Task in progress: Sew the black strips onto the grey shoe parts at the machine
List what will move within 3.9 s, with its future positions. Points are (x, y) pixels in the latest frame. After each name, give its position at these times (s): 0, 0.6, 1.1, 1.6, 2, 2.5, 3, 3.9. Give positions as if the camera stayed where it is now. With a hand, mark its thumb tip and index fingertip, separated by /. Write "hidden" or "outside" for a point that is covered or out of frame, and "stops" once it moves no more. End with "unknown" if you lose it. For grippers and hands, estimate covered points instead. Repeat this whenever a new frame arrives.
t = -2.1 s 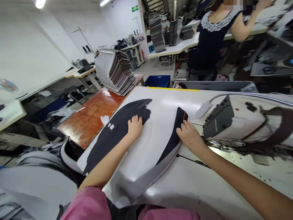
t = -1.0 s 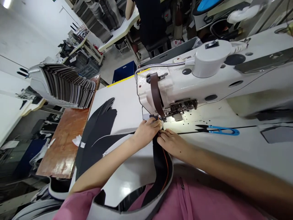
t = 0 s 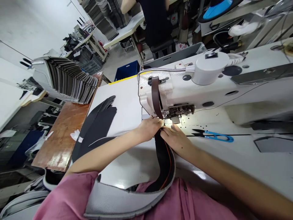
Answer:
grey and black shoe part with orange piping: (165, 177) (163, 175) (153, 169) (150, 168) (155, 163) (158, 157) (163, 158) (161, 135)
black fabric strip: (110, 139) (143, 151) (144, 157) (137, 162) (140, 164) (140, 160) (145, 155) hidden
left hand: (153, 129)/(160, 124) (152, 131)/(161, 125) (157, 133)/(163, 126) (155, 143)/(165, 127) (157, 143)/(166, 131) (157, 141)/(165, 128) (157, 142)/(165, 129) (158, 132)/(163, 127)
right hand: (167, 136)/(164, 137) (167, 139)/(164, 139) (164, 143)/(161, 134) (163, 146)/(160, 135) (163, 149)/(161, 139) (163, 148)/(160, 139) (164, 146)/(161, 138) (164, 142)/(161, 134)

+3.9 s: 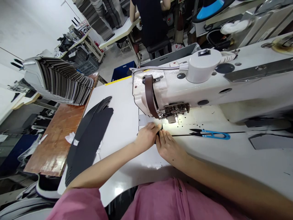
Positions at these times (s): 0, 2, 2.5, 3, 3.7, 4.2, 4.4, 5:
grey and black shoe part with orange piping: (158, 136) hidden hidden outside outside outside outside hidden
grey and black shoe part with orange piping: hidden hidden (217, 165) (127, 150) (138, 159) (158, 159) (154, 176) (152, 181)
black fabric strip: hidden hidden hidden hidden (77, 152) (111, 139) (106, 140) (111, 134)

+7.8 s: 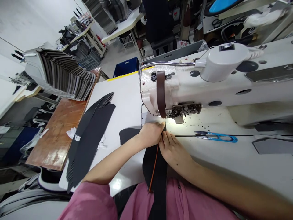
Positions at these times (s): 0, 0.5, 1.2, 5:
grey and black shoe part with orange piping: (156, 164) (157, 157) (164, 149) outside
left hand: (160, 132)/(163, 125) (159, 131)/(163, 125) (160, 133)/(162, 130) (49, 164)/(51, 159)
right hand: (164, 144)/(161, 137) (164, 145)/(160, 136) (164, 143)/(161, 136) (125, 120)/(122, 119)

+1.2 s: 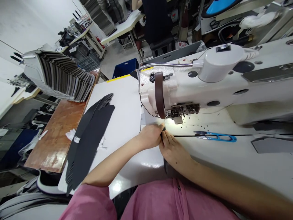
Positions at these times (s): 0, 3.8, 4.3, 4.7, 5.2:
grey and black shoe part with orange piping: (163, 150) outside outside outside hidden
grey and black shoe part with orange piping: hidden (116, 152) (122, 140) (138, 175) (152, 178)
black fabric strip: hidden hidden (88, 140) (91, 142) (114, 129)
left hand: (160, 134)/(162, 130) (48, 166)/(50, 161) (107, 121)/(101, 115) (131, 131)/(139, 125) (151, 133)/(156, 128)
right hand: (164, 143)/(160, 137) (125, 120)/(122, 120) (135, 113)/(135, 115) (147, 137)/(142, 139) (157, 142)/(156, 144)

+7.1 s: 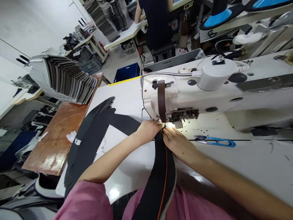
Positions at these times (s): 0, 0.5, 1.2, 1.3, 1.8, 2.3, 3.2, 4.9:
grey and black shoe part with orange piping: (163, 174) (156, 174) (156, 169) (155, 168) (159, 162) (163, 148) (161, 139) hidden
black fabric strip: (126, 124) (129, 128) (130, 136) (131, 137) (130, 141) hidden hidden hidden
left hand: (156, 129)/(159, 129) (160, 133)/(160, 131) (160, 135)/(161, 132) (160, 136)/(161, 132) (160, 137)/(163, 132) (160, 137)/(163, 130) (157, 132)/(162, 131) unknown
right hand: (169, 138)/(164, 134) (164, 149)/(160, 138) (164, 148)/(160, 140) (164, 149)/(160, 141) (164, 150)/(160, 142) (165, 149)/(161, 142) (164, 145)/(160, 138) unknown

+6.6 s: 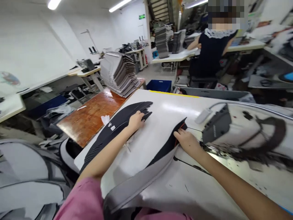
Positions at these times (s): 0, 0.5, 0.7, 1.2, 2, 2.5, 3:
grey and black shoe part with orange piping: (158, 164) (182, 195) (182, 200) (186, 199) (192, 202) (190, 199) (188, 193)
black fabric strip: (120, 131) (158, 132) (161, 133) (164, 131) (166, 133) (167, 133) (170, 137)
left hand: (144, 121)/(144, 118) (191, 156)/(194, 153) (194, 158)/(196, 154) (198, 155)/(200, 154) (202, 155)/(202, 155) (200, 156)/(199, 156) (200, 158)/(200, 156)
right hand: (180, 138)/(177, 139) (194, 169)/(189, 167) (196, 171)/(192, 171) (202, 172)/(195, 169) (209, 174)/(202, 172) (204, 173)/(199, 169) (205, 175)/(201, 165)

